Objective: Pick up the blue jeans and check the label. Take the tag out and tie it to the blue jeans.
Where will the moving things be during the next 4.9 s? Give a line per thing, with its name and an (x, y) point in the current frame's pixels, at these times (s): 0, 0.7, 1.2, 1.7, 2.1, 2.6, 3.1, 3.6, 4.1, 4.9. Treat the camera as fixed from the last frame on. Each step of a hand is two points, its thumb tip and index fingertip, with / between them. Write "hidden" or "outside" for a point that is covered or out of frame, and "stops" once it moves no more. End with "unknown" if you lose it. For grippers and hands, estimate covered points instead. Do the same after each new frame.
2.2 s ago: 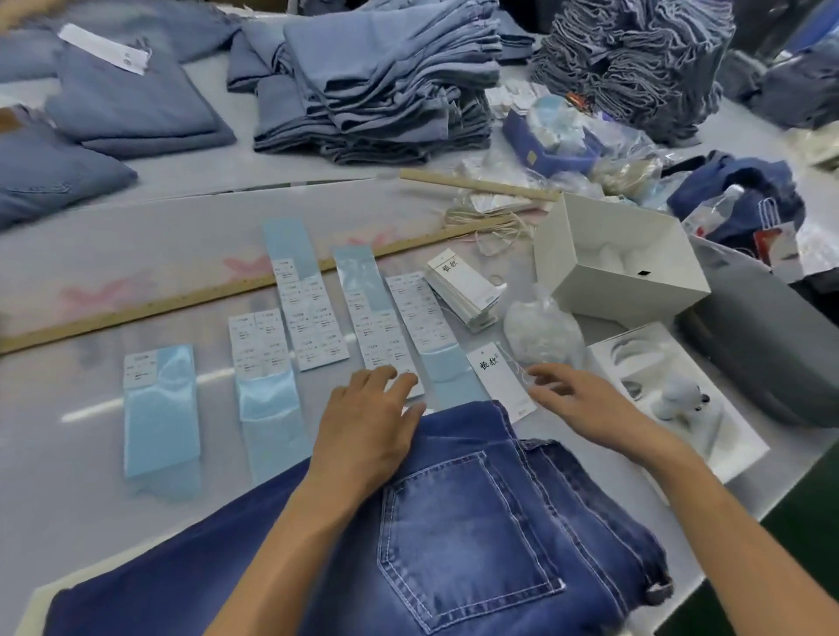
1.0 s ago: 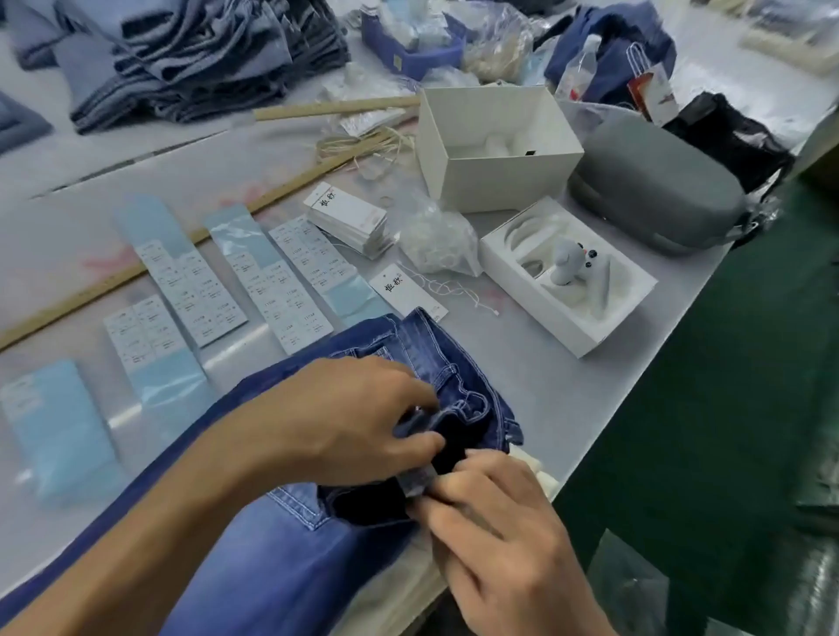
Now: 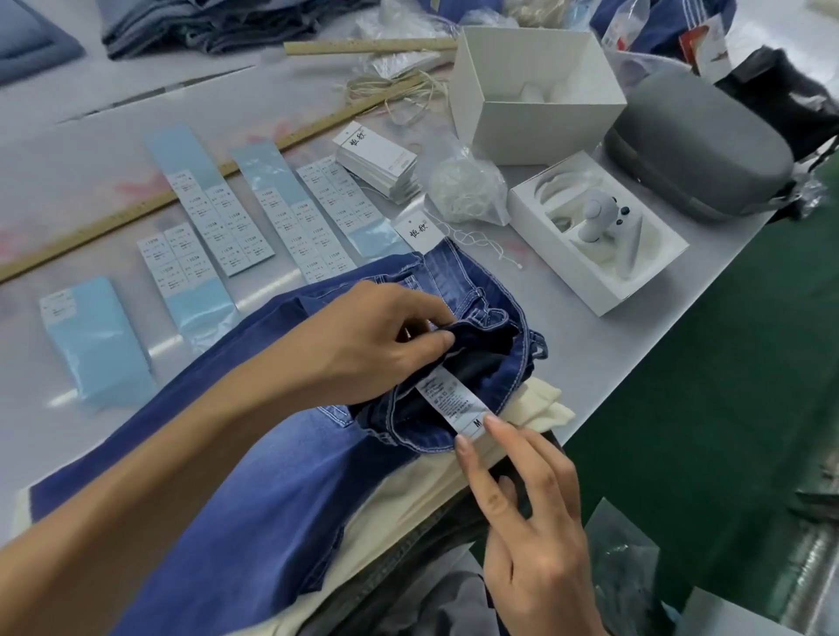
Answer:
dark blue jeans: (295, 452) (384, 327) stops
white hang tag: (375, 150) (375, 150) (375, 150) (375, 150) (375, 150) (375, 150) (375, 150) (375, 150) (375, 150) (437, 230)
small white size sticker: (184, 185) (184, 185) (184, 185) (184, 185) (184, 185) (184, 185) (181, 186) (171, 141) (402, 96) (480, 146)
left hand: (456, 334)/(464, 337) (83, 392)/(97, 385) (166, 286)/(159, 268) (243, 245)/(236, 221) (155, 174)/(152, 151) (163, 183)/(164, 164) (160, 185)/(164, 162) (157, 188)/(170, 183) (318, 137)/(328, 137) (432, 214)/(424, 195)
right hand: (504, 476)/(468, 430) (315, 257)/(285, 249) (237, 276)/(226, 268) (276, 241)/(263, 223) (190, 160)/(184, 152) (189, 174)/(184, 167) (190, 162)/(187, 169) (192, 130)/(190, 128) (428, 95)/(426, 88) (503, 145)/(506, 145)

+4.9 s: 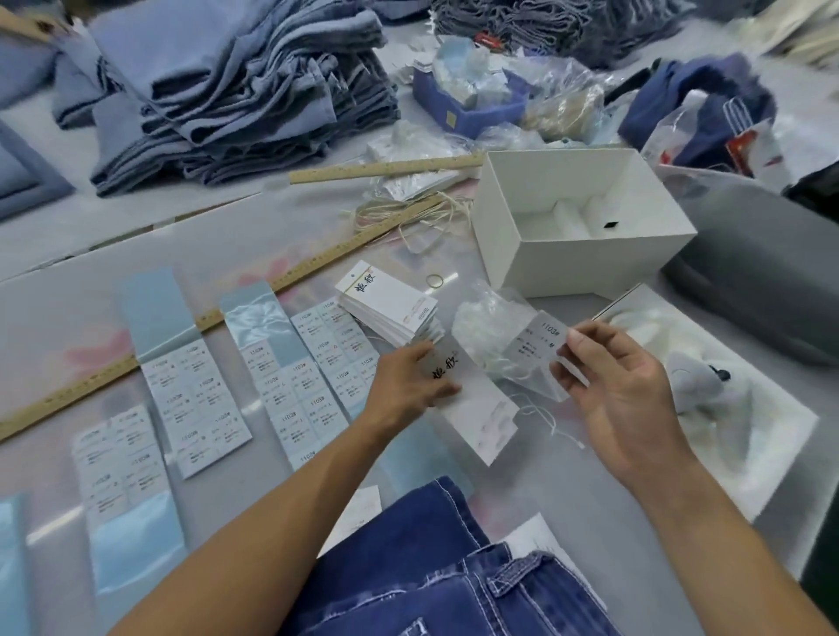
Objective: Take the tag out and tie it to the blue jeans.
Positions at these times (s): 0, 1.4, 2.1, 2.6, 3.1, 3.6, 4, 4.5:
white hang tag: (468, 399) (388, 493) (398, 476) (360, 468) (313, 562) (311, 540) (315, 537) (292, 542)
small white size sticker: (537, 341) outside hidden outside outside (291, 571) (290, 568) (257, 593)
white tag string: hidden hidden hidden hidden (498, 412) (498, 412) (489, 404) (504, 435)
left hand: (462, 387)/(450, 363) (302, 373)/(295, 320) (367, 587)/(228, 232) (296, 538)/(230, 406) (295, 612)/(258, 570) (293, 563)/(295, 515) (290, 558)/(296, 509) (271, 536)/(195, 496)
right hand: (573, 338)/(576, 336) (426, 545)/(435, 558) (416, 540)/(433, 526) (325, 556)/(308, 488) (304, 547)/(301, 559) (526, 414)/(519, 402) (522, 397)/(525, 402) (502, 365)/(501, 368)

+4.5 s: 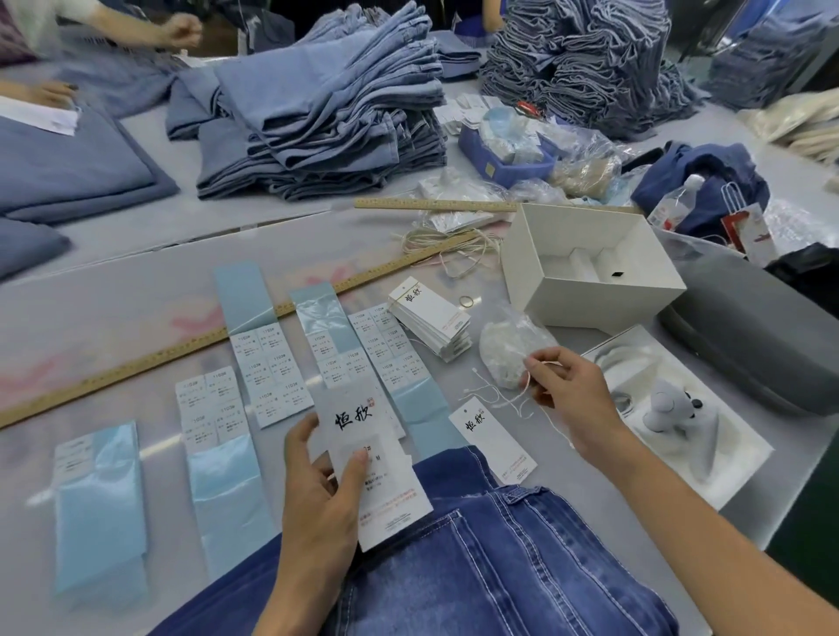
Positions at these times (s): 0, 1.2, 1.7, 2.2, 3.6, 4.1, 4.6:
dark blue jeans: (433, 570) (433, 570) (433, 570) (433, 570) (433, 570) (433, 570) outside
white hang tag: (371, 462) (367, 626) (341, 608) (299, 635) outside outside hidden
small white size sticker: (371, 468) outside outside outside hidden hidden hidden
white tag string: (535, 391) outside hidden outside outside outside outside
left hand: (367, 447)/(331, 408) (380, 582)/(377, 565) (361, 594)/(366, 550) (273, 578)/(295, 554) (213, 572)/(226, 557) (462, 528)/(515, 482) (534, 504)/(504, 497)
right hand: (526, 364)/(525, 366) (424, 609)/(418, 600) (359, 583)/(350, 563) (335, 541)/(313, 517) (301, 558)/(295, 518) (481, 550)/(452, 504) outside/(820, 340)

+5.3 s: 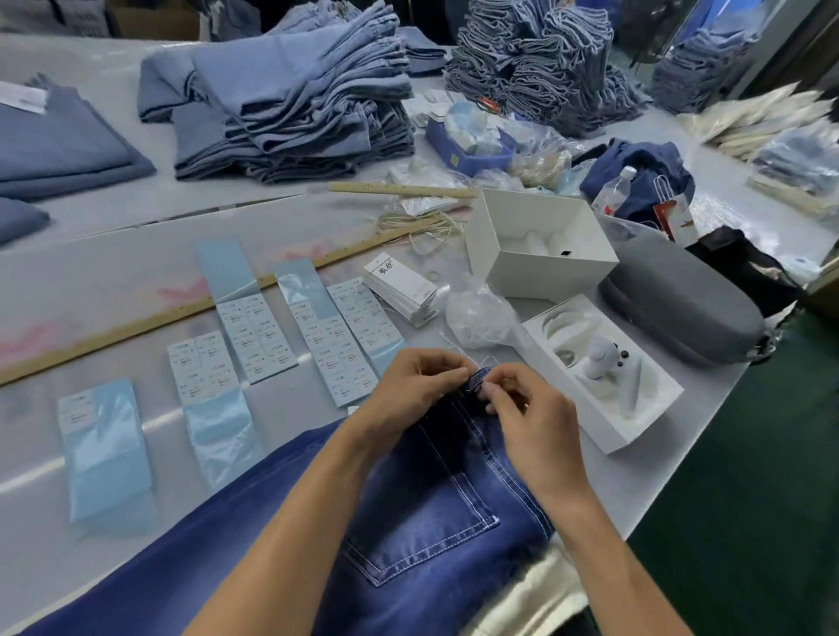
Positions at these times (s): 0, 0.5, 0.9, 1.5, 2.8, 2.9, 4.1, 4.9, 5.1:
dark blue jeans: (361, 538) (357, 545) (360, 548) (341, 544) stops
white tag string: (477, 380) (471, 395) (475, 393) (509, 382) (461, 349) (456, 356) (491, 390) (483, 395) (492, 379)
left hand: (467, 375)/(475, 378) (464, 395)/(481, 382) (468, 386)/(467, 394) (426, 345)/(430, 361) (462, 310)/(457, 307) (465, 313)/(461, 311) (488, 390)/(479, 366) (491, 400)/(471, 386) (499, 394)/(494, 395)
right hand: (489, 387)/(487, 387) (471, 395)/(471, 390) (476, 394)/(479, 386) (530, 392)/(526, 385) (473, 399)/(470, 398) (473, 395)/(470, 393) (498, 393)/(495, 383) (489, 403)/(487, 393) (495, 387)/(497, 366)

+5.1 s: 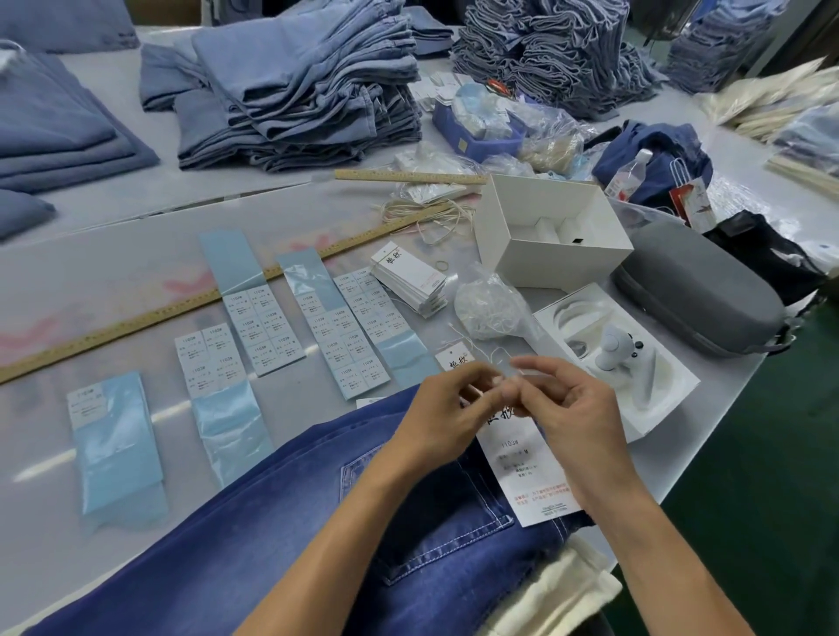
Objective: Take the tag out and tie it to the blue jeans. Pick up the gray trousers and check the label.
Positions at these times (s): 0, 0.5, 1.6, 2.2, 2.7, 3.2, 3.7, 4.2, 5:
gray trousers: hidden hidden outside hidden outside (400, 568) (379, 596) (367, 572) (357, 536)
white hang tag: (527, 459) (419, 462) hidden hidden hidden hidden hidden hidden hidden
white tag string: (506, 374) (467, 429) hidden hidden hidden hidden hidden hidden hidden
left hand: (512, 389)/(507, 389) (349, 406)/(354, 400) outside unknown
right hand: (509, 381)/(511, 360) (399, 523)/(387, 478) outside outside unknown

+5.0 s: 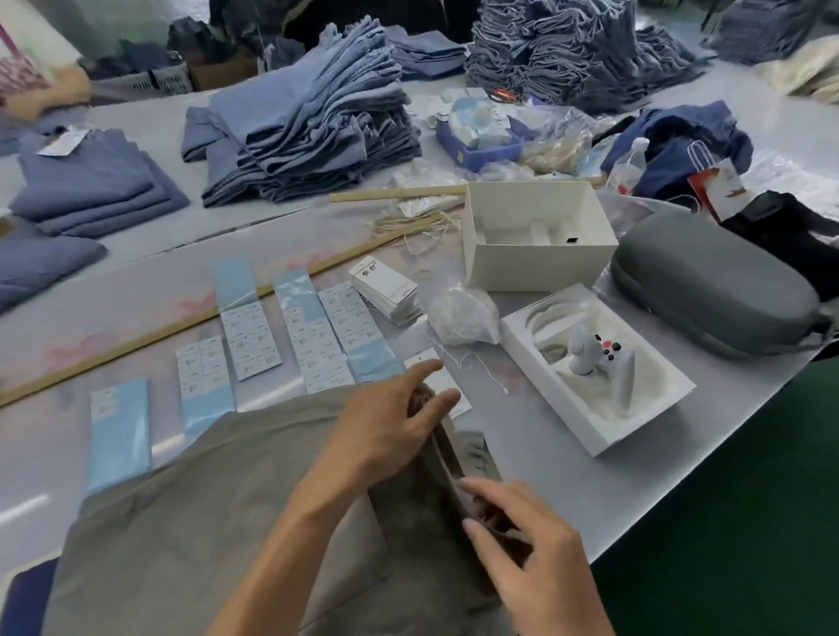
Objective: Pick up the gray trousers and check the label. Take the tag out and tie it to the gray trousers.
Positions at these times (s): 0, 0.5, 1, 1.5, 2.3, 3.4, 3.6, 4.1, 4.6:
gray trousers: (275, 525) (276, 565) (293, 574) (292, 586) (336, 505) (336, 505) (336, 505) hidden hidden
left hand: (463, 390)/(450, 360) (462, 511)/(462, 477) (423, 461)/(430, 445) (400, 442)/(392, 434) (150, 296)/(157, 279) (191, 416)/(196, 423) (212, 347)/(218, 344) (251, 348)/(242, 324) (247, 343)/(245, 336)
right hand: (460, 529)/(449, 497) (444, 614)/(428, 621) (421, 542)/(423, 488) (418, 529)/(415, 529) (327, 590)/(305, 575) (219, 408)/(203, 400) (225, 344)/(217, 352) (260, 313)/(249, 304) (261, 308)/(258, 308)

